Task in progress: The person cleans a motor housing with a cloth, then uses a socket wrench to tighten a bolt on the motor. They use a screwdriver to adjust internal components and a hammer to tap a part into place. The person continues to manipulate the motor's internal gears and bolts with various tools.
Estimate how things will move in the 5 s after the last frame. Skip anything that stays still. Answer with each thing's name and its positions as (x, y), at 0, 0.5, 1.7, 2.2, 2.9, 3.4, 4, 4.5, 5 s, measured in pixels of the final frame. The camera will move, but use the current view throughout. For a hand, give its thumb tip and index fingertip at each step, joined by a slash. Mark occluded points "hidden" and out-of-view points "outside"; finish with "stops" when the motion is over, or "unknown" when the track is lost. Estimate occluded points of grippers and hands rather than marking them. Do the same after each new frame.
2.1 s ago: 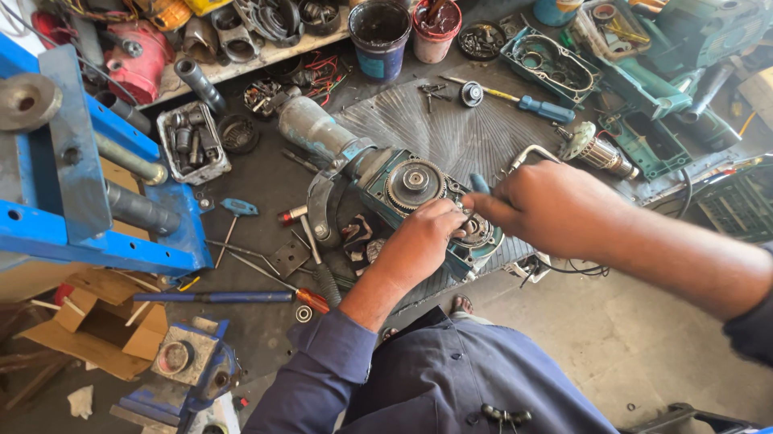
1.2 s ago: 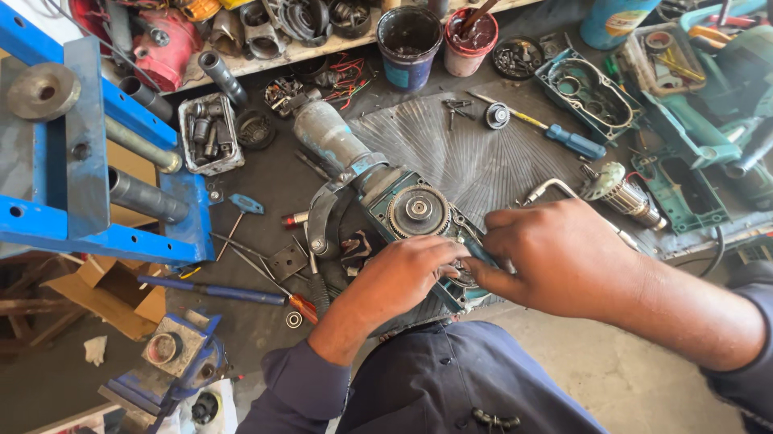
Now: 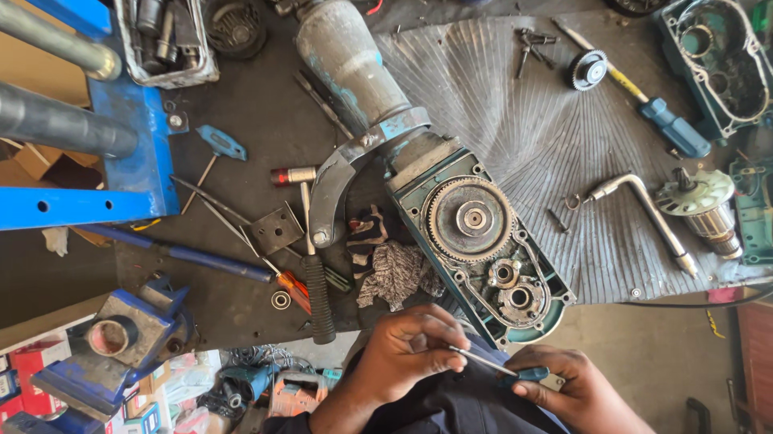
blue T-handle hex key: (510, 369) (502, 368) (531, 327) (636, 254) (590, 260) (539, 278) (495, 286) (496, 301) (528, 296)
small dark bolt: (455, 348) (465, 351) (456, 320) (532, 246) (541, 266) hidden hidden hidden hidden
left hand: (458, 362)/(458, 346) (465, 362)/(466, 345) (461, 333)/(457, 320) (421, 286)/(413, 274) (409, 267)/(400, 239) (519, 279)/(565, 256) (484, 286)/(505, 269) (480, 303)/(502, 287) (493, 292)/(539, 282)
right hand: (515, 394)/(509, 377) (506, 393)/(499, 370) (545, 342)/(548, 313) (659, 266)/(667, 243) (596, 272)/(612, 244) (541, 310)/(549, 250) (493, 341)/(491, 266) (492, 333)/(491, 266) (490, 324)/(498, 248)

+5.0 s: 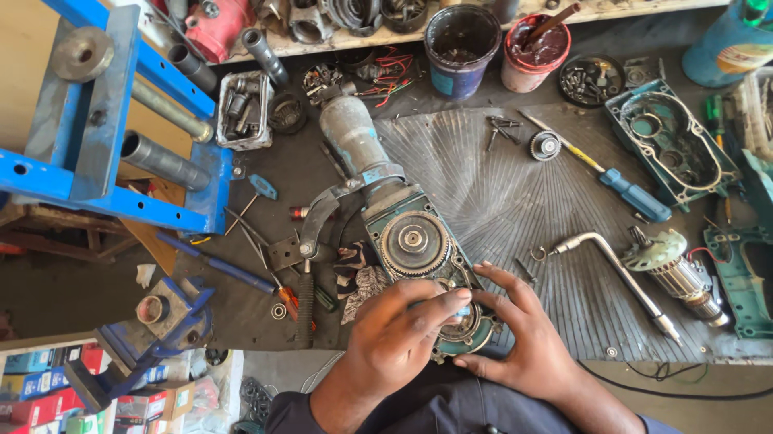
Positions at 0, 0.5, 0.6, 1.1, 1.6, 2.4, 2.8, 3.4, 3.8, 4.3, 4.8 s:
blue T-handle hex key: (461, 311) (458, 292) (464, 287) (447, 289) (450, 286) (454, 281) (474, 296) (503, 319) hidden hidden hidden
left hand: (440, 311)/(461, 292) (463, 314)/(488, 308) (478, 307)/(500, 299) (472, 261)/(488, 270) (464, 315)/(467, 306) (464, 229)/(483, 260) (479, 266)/(443, 257) (509, 308)/(487, 291) (510, 320)/(521, 303) (490, 302)/(494, 289) (543, 340)/(521, 298)
right hand: (460, 365)/(469, 289) (454, 361)/(464, 289) (453, 361)/(465, 288) (452, 359)/(462, 290) (454, 359)/(466, 293) (452, 361)/(464, 292) (453, 360)/(462, 288) (457, 353)/(469, 285) (461, 351)/(470, 284) (458, 359)/(471, 294) (471, 350)/(470, 289)

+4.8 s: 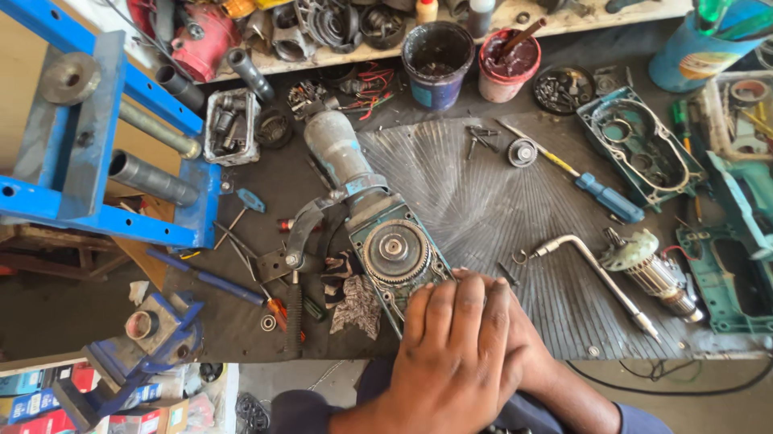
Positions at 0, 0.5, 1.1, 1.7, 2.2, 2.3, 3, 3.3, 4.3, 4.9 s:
left hand: (520, 341)/(498, 300) (477, 342)/(526, 306) (377, 244)/(474, 238) (480, 342)/(465, 332) (521, 356)/(469, 339) (530, 367)/(479, 342) (519, 352)/(484, 266) (464, 342)/(467, 330) (403, 257)/(464, 253) (521, 356)/(523, 321)
right hand: (459, 355)/(456, 294) (450, 362)/(456, 307) (446, 368)/(457, 302) (452, 360)/(453, 300) (462, 345)/(458, 292) (459, 347)/(452, 302) (458, 342)/(453, 296) (449, 358)/(456, 295) (451, 353)/(459, 290) (476, 338)/(472, 290)

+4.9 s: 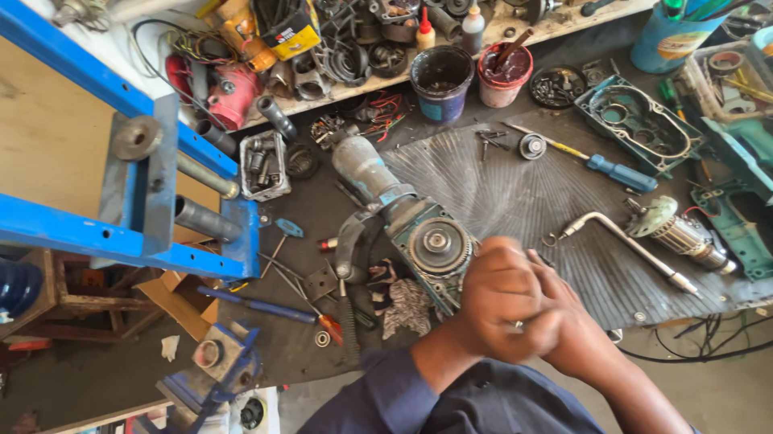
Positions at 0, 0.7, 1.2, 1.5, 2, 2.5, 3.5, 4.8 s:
left hand: (574, 320)/(569, 288) (584, 311)/(570, 270) (551, 357)/(543, 277) (586, 348)/(574, 328) (532, 274)/(521, 235) (456, 266)/(477, 266) (501, 277)/(506, 253) (494, 287)/(494, 263)
right hand: (521, 328)/(509, 282) (510, 323)/(496, 276) (495, 343)/(491, 281) (497, 327)/(483, 286) (491, 342)/(487, 277) (487, 352)/(483, 282) stops

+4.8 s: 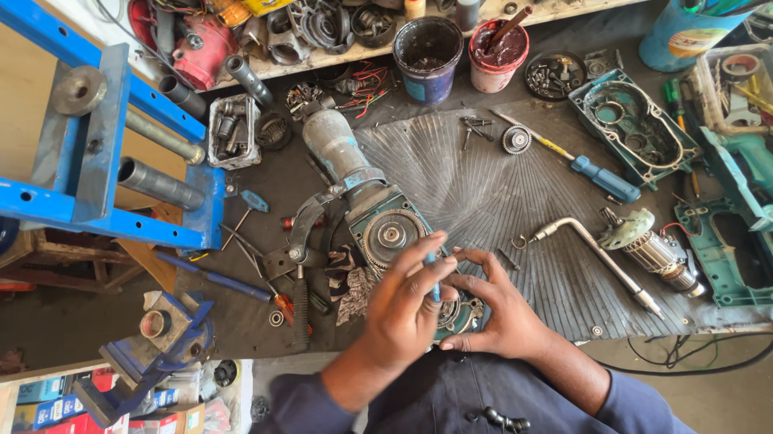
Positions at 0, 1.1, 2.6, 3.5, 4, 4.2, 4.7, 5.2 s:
blue T-handle hex key: (434, 277) (435, 261) (436, 273) (445, 266) (456, 273) (462, 280) (474, 282) (480, 274)
left hand: (446, 288)/(450, 264) (450, 286)/(460, 260) (420, 234)/(454, 248) (445, 288)/(429, 265) (475, 273)/(441, 278) (474, 291)/(450, 283) (491, 305)/(462, 276) (486, 291)/(466, 294)
right hand: (446, 352)/(444, 279) (449, 352)/(446, 281) (447, 351)/(444, 283) (446, 355)/(445, 284) (426, 348)/(440, 252) (423, 360)/(421, 294) (426, 366)/(432, 311) (433, 332)/(435, 267)

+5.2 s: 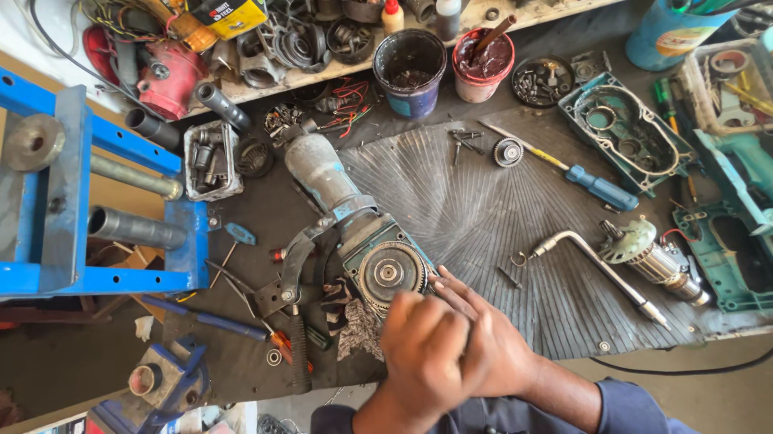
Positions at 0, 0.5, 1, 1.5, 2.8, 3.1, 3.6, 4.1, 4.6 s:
blue T-handle hex key: (484, 307) (487, 295) (490, 285) (480, 236) stops
small hammer with red-tipped head and black grip: (295, 311) (295, 311) (295, 311) (295, 311) (295, 311) (295, 311) (295, 311) (301, 304) (279, 342)
left hand: (491, 324)/(471, 328) (468, 326)/(436, 313) (403, 313)/(400, 265) (396, 323)/(394, 310) (434, 337)/(431, 326) (425, 336)/(420, 332) (390, 314)/(390, 304) (321, 316)/(299, 298) (287, 369)/(295, 327)
right hand: (437, 358)/(434, 291) (429, 381)/(433, 297) (458, 297)/(449, 298) (501, 236)/(506, 214) (438, 354)/(461, 338) (443, 376)/(470, 345) (479, 355)/(522, 317) (457, 383)/(538, 321) (423, 357)/(505, 298)

